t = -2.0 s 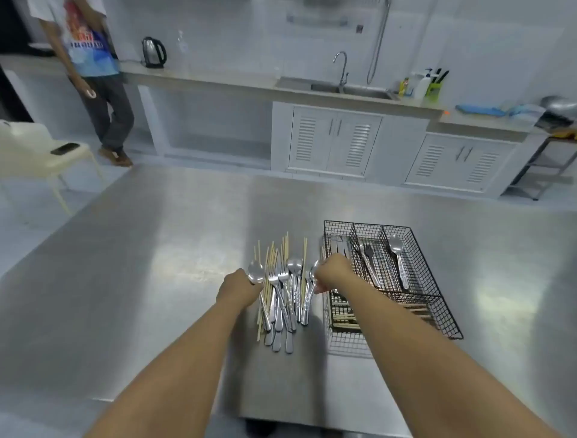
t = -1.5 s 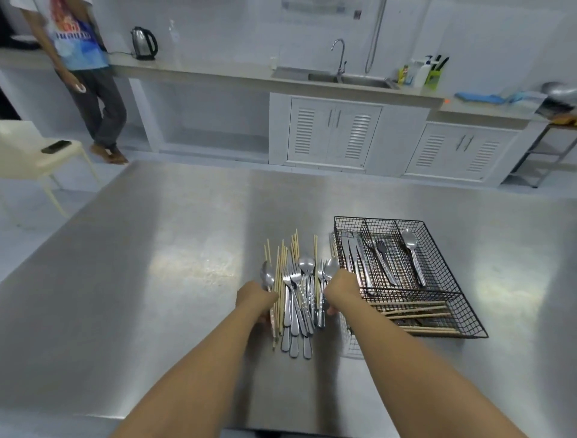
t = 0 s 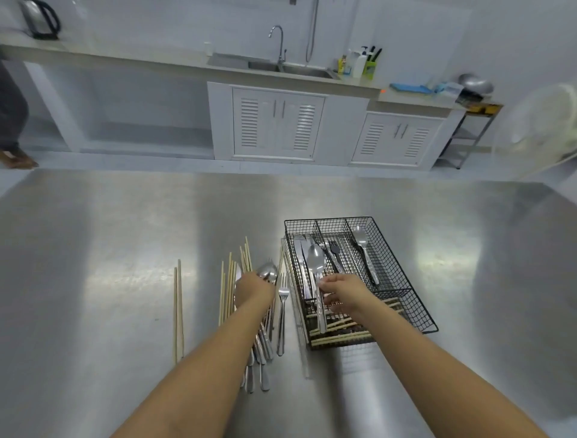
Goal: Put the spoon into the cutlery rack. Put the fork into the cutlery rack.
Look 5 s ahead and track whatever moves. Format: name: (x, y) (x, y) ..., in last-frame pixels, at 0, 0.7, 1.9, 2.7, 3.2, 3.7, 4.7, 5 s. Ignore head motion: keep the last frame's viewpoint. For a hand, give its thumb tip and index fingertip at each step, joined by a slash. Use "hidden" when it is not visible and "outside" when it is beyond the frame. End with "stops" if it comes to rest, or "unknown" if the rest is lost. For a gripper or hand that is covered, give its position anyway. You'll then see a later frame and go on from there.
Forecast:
metal spoon: (318, 282) (368, 252) (373, 257) stops
metal spoons: (265, 287) (275, 244) (356, 253) stops
bunch of metal forks: (249, 314) (249, 314) (249, 314) (249, 314) (249, 314) (249, 314) (233, 308) (226, 290)
metal forks: (282, 313) (282, 313) (282, 313) (282, 313) (282, 313) (282, 313) (263, 299) (265, 288)
left hand: (267, 285)/(260, 285) (294, 241)/(285, 232) (359, 236)/(362, 241) (265, 309)/(254, 314) (241, 301)/(239, 306) (266, 298)/(240, 299) (235, 312)/(232, 304) (222, 287)/(228, 284)
right hand: (318, 285)/(318, 286) (370, 257)/(368, 255) (397, 250)/(390, 247) (277, 301)/(281, 301) (279, 298)/(280, 294) (282, 308)/(286, 301) (259, 296)/(268, 298) (264, 297)/(267, 294)

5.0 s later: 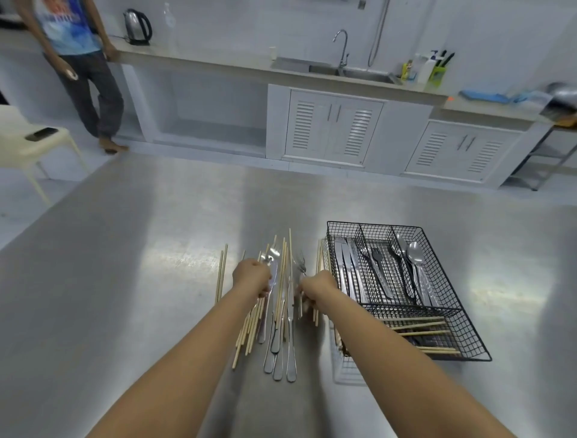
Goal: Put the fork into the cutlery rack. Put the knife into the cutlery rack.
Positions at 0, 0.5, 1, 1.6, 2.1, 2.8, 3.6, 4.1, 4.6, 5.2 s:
bunch of metal forks: (265, 278) (302, 251) (335, 266) (380, 270) (377, 267) stops
metal forks: (302, 284) (354, 267) (391, 268) (392, 274) stops
bunch of table knives: (289, 343) (289, 343) (289, 343) (289, 343) (289, 343) (289, 343) (289, 343) (293, 314) (298, 319) (303, 316)
bunch of table knives: (271, 338) (271, 338) (271, 338) (271, 338) (271, 338) (271, 338) (270, 308) (272, 311) (271, 319) (276, 317)
bundle of wooden chopsticks: hidden hidden (291, 272) (291, 272) (291, 272) (291, 272) (318, 278) (335, 284) stops
left hand: (262, 275)/(268, 273) (308, 244)/(313, 248) (347, 251)/(352, 257) (383, 258)/(380, 253) (377, 237)/(376, 235) (273, 295)/(271, 294) (277, 293)/(269, 295) (261, 297)/(264, 295) (275, 305)/(266, 298) (283, 309)/(272, 302)
right hand: (300, 292)/(303, 290) (347, 265)/(341, 264) (388, 263)/(386, 262) (414, 247)/(408, 248) (408, 255)/(402, 254) (286, 326)/(301, 327) (306, 292)/(303, 297) (283, 320)/(296, 315) (280, 315)/(290, 311) (290, 315)/(295, 310)

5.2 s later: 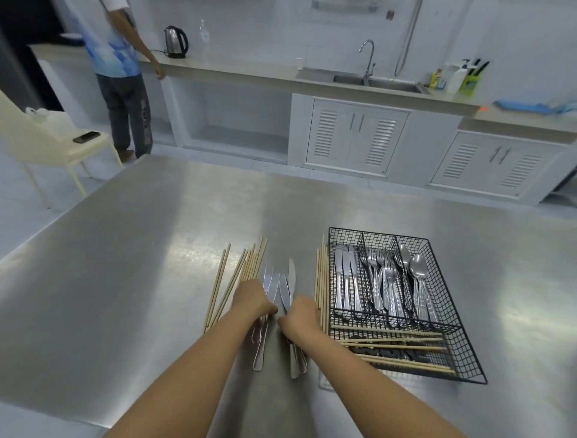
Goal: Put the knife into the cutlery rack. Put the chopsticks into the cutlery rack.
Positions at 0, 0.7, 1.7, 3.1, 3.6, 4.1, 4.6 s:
bunch of table knives: (293, 318) (340, 267) (346, 279) (364, 277) (368, 279) (356, 274) (356, 274)
bunch of table knives: (266, 316) (269, 304) (276, 292) (352, 274) (352, 279) (346, 272) (346, 272)
bundle of wooden chopsticks: (245, 275) (245, 275) (245, 275) (245, 275) (245, 275) (245, 275) (242, 288)
left hand: (275, 309)/(263, 301) (270, 299)/(272, 269) (287, 272)/(282, 262) (343, 262)/(342, 259) (347, 272)/(344, 266) (288, 258)/(279, 257) (254, 288)/(235, 281)
right hand: (281, 315)/(286, 311) (336, 263)/(333, 259) (351, 275)/(347, 275) (359, 304)/(362, 299) (374, 301)/(377, 298) (358, 282)/(351, 278) (299, 289)/(300, 293)

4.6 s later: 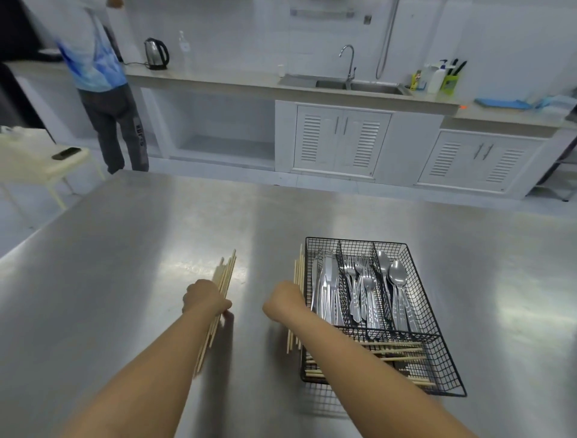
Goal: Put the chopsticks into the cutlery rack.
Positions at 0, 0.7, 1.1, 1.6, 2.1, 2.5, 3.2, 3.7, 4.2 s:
bundle of wooden chopsticks: (215, 307) (236, 321) (235, 310) (235, 311) (235, 307) (243, 303) (238, 248) (240, 251) (250, 244)
bundle of wooden chopsticks: (297, 298) (290, 296) (281, 293) (280, 289) (281, 295) (279, 302) (284, 260) (284, 253) (301, 247)
left hand: (227, 305)/(208, 300) (238, 307)/(236, 307) (246, 288)/(240, 295) (244, 292)/(238, 296) (243, 293)/(247, 289) (252, 283)/(260, 293) (250, 236)/(245, 255) (248, 240)/(247, 254) (255, 233)/(255, 251)
right hand: (273, 305)/(273, 309) (282, 296)/(297, 284) (280, 292)/(290, 284) (279, 288)/(291, 274) (284, 292)/(288, 286) (283, 291)/(284, 289) (273, 243)/(276, 260) (276, 231)/(284, 264) (290, 222)/(298, 252)

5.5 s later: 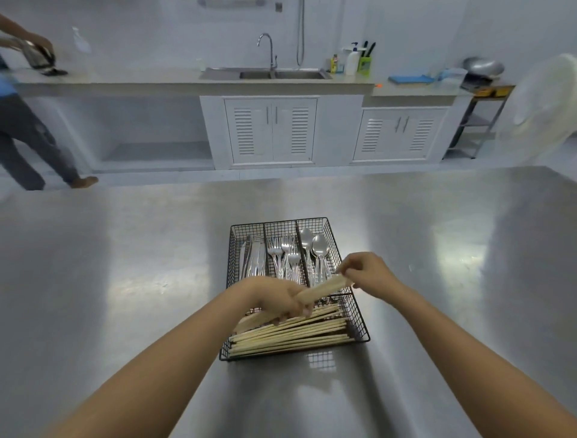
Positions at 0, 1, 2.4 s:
bundle of wooden chopsticks: (293, 302) (273, 319) (273, 319)
black wire cutlery rack: (288, 284) (288, 284) (264, 283)
left hand: (303, 311)/(309, 313) (216, 307)/(211, 295) (201, 276)/(225, 282)
right hand: (350, 276)/(338, 275) (339, 292)/(336, 276) (320, 269)/(321, 263)

